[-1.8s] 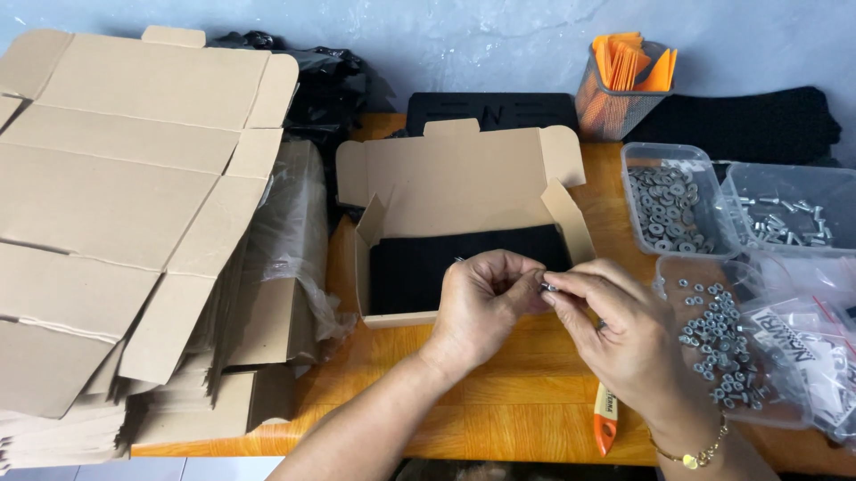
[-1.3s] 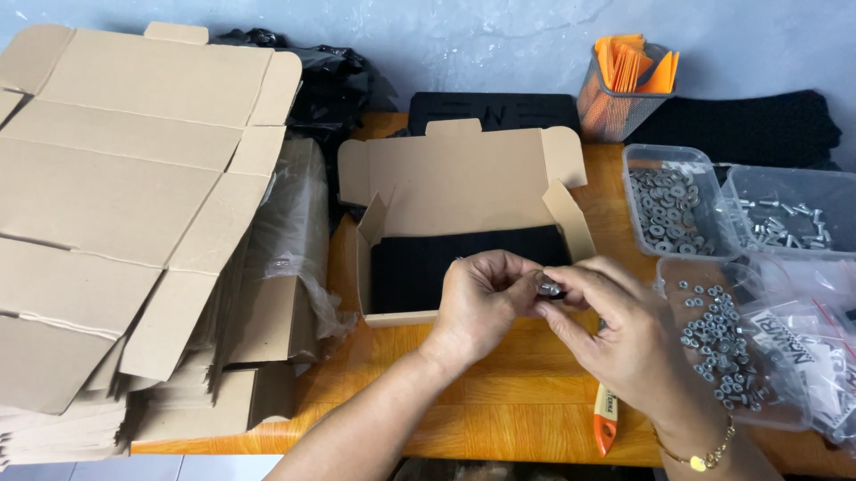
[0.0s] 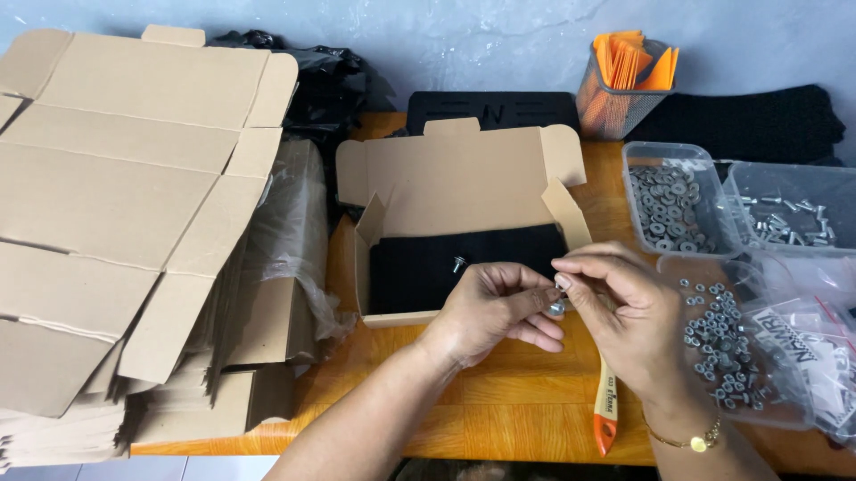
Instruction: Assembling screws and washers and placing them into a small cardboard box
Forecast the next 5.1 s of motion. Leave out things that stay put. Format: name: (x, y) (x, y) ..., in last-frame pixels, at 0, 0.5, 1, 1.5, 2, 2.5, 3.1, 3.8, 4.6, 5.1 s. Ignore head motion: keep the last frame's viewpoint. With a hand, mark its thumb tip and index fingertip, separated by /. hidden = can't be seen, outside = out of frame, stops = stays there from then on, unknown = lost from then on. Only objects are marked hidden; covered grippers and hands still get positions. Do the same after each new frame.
silver screw with washer: (556, 306) (552, 299) (541, 284) (542, 288) (543, 285) (543, 290) (556, 284) (568, 290) (556, 293) (552, 287)
small silver hex nut: (559, 289) (557, 286) (555, 283) (561, 281) (568, 278) (550, 288) (570, 286) (583, 293) hidden hidden
left hand: (558, 296)/(561, 296) (554, 287)/(557, 290) (538, 268)/(536, 274) (541, 272)/(536, 284) (542, 272)/(533, 281) (541, 275)/(533, 281) (545, 276)/(551, 279) (553, 288)/(562, 280) (553, 289)/(546, 280) (552, 284)/(541, 283)
right hand: (560, 270)/(557, 265) (556, 287)/(551, 278) (560, 290)/(562, 276) (549, 292)/(547, 284) (565, 291)/(568, 273) (548, 296)/(556, 297) (564, 291)/(571, 277) (579, 296)/(584, 283) (563, 312)/(564, 292) (563, 303)/(555, 291)

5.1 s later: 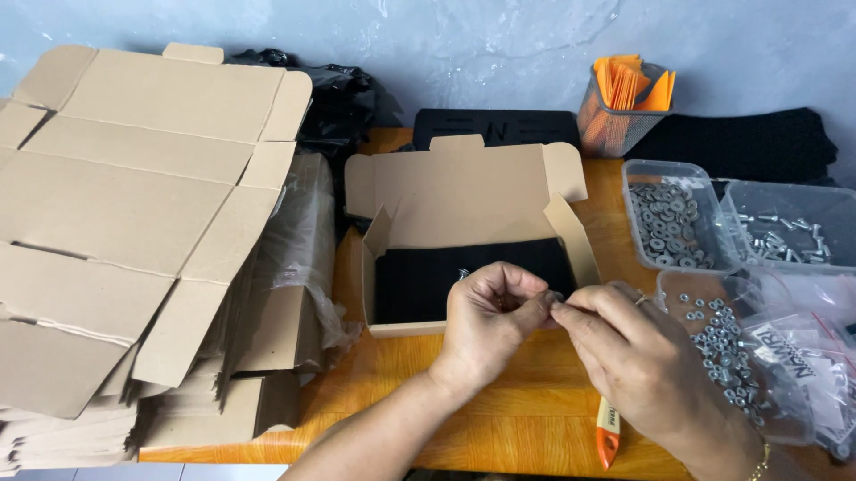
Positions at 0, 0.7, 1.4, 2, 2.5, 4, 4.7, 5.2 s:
right hand: (565, 315)/(557, 302) (563, 316)/(553, 296) (552, 312)/(569, 308) (559, 316)/(575, 316) (563, 317)/(549, 293) (571, 314)/(567, 296) (574, 315)/(564, 295) (582, 314)/(579, 294)

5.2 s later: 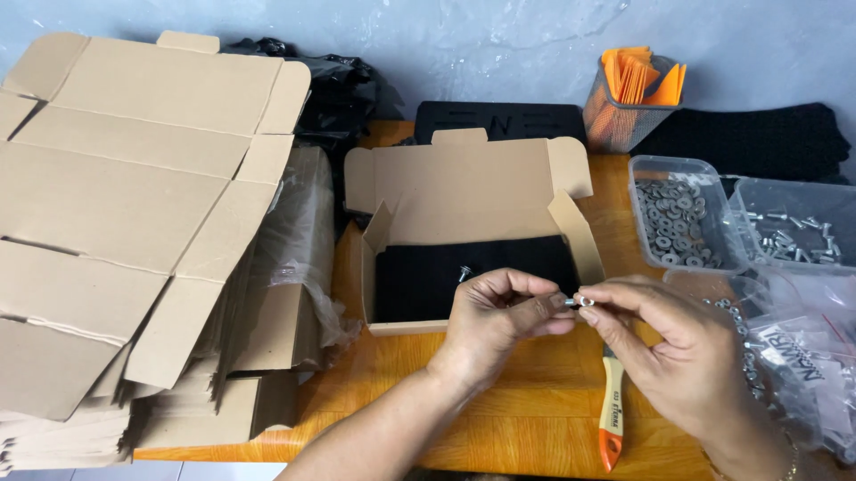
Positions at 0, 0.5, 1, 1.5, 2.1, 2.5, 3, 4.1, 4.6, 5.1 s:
silver screw with washer: (567, 303) (565, 304) (565, 305) (565, 305) (568, 306) (569, 301) (577, 305) (597, 326) (585, 328) (573, 317)
small silver hex nut: (586, 302) (576, 302) (576, 306) (575, 307) (578, 306) (580, 302) (590, 303) (608, 330) (595, 332) (587, 327)
left hand: (558, 299)/(554, 292) (561, 303)/(555, 293) (559, 305)/(553, 290) (560, 304)/(553, 291) (561, 304)/(554, 290) (567, 313)/(564, 291) (575, 323)/(570, 293) (576, 324)/(585, 318) (575, 316)/(584, 319) (570, 307)/(577, 318)
right hand: (587, 315)/(584, 294) (583, 313)/(573, 289) (585, 314)/(572, 290) (584, 316)/(575, 292) (586, 314)/(576, 293) (582, 314)/(580, 288) (586, 316)/(581, 307) (611, 341)/(602, 318) (596, 341)/(589, 319) (585, 327)/(580, 310)

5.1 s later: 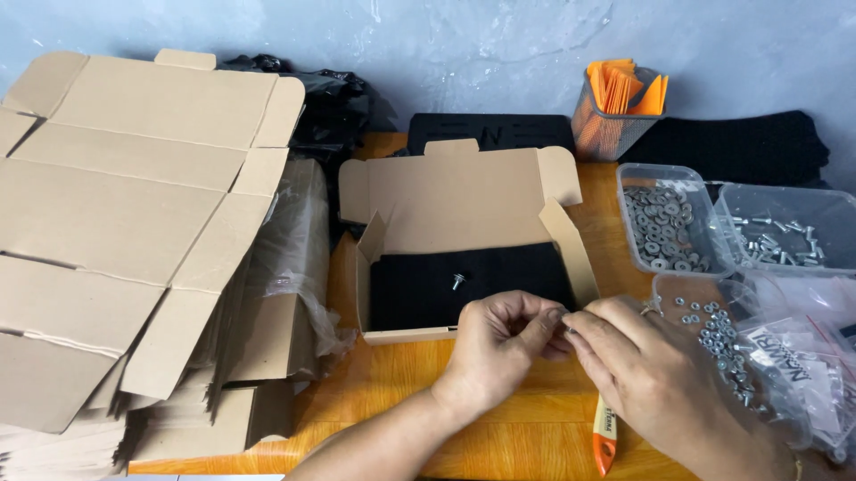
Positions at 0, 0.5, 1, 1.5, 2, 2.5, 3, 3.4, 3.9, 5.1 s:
left hand: (560, 312)/(568, 322) (555, 307)/(561, 318) (553, 309)/(563, 319) (557, 313)/(563, 327) (557, 317)/(564, 328) (560, 330)/(559, 340) (556, 317)/(557, 331) (556, 325)/(556, 335) (557, 317)/(556, 330) (553, 315)/(559, 326)
right hand: (574, 331)/(569, 314) (567, 329)/(568, 309) (568, 329)/(562, 312) (565, 337)/(563, 315) (571, 338)/(561, 318) (575, 348)/(561, 327) (561, 337)/(568, 322) (586, 356)/(560, 327) (563, 348)/(570, 322) (580, 342)/(553, 318)

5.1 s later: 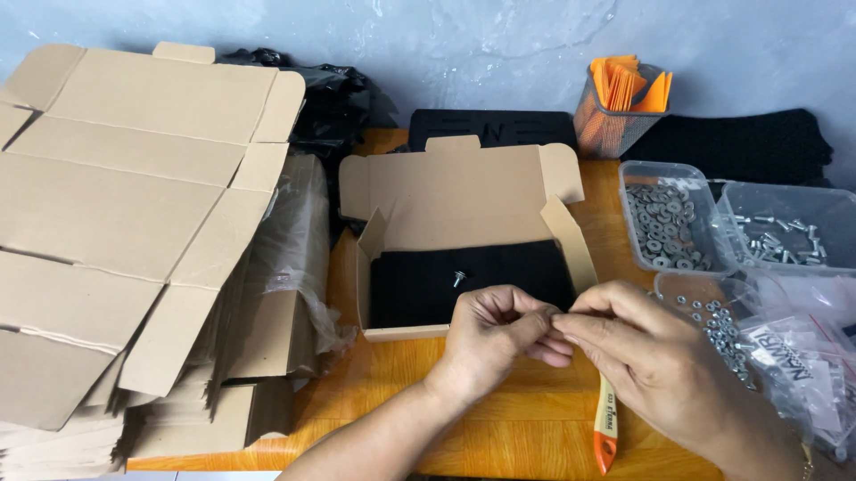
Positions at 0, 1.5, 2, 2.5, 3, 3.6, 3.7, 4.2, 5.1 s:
silver screw with washer: hidden (570, 325) (576, 319) (577, 319) (557, 304) (553, 309) stops
left hand: (554, 313)/(560, 323) (562, 315)/(568, 328) (565, 322)/(570, 317) (565, 316)/(573, 324) (551, 297)/(555, 322) (545, 297)/(549, 328) (548, 296)/(552, 327) (547, 296)/(541, 329) (547, 296)/(534, 335)
right hand: (582, 340)/(555, 316) (571, 337)/(583, 338) (589, 326)/(592, 333) (584, 327)/(589, 326) (568, 309)/(564, 295) (560, 314)/(550, 290) (560, 318)/(549, 291) (565, 324)/(554, 295) (556, 327)/(567, 316)

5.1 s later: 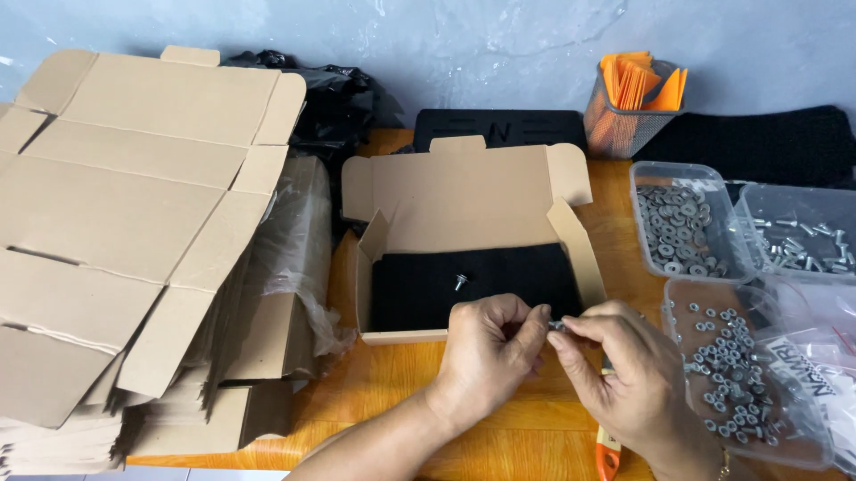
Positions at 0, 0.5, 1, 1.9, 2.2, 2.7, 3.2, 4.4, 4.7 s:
right hand: (556, 339)/(568, 327) (564, 335)/(558, 305) (564, 336)/(565, 326) (569, 335)/(574, 322) (568, 337)/(570, 333) (563, 344)/(570, 327) (562, 340)/(559, 313) (563, 342)/(563, 322) (563, 345)/(563, 319)

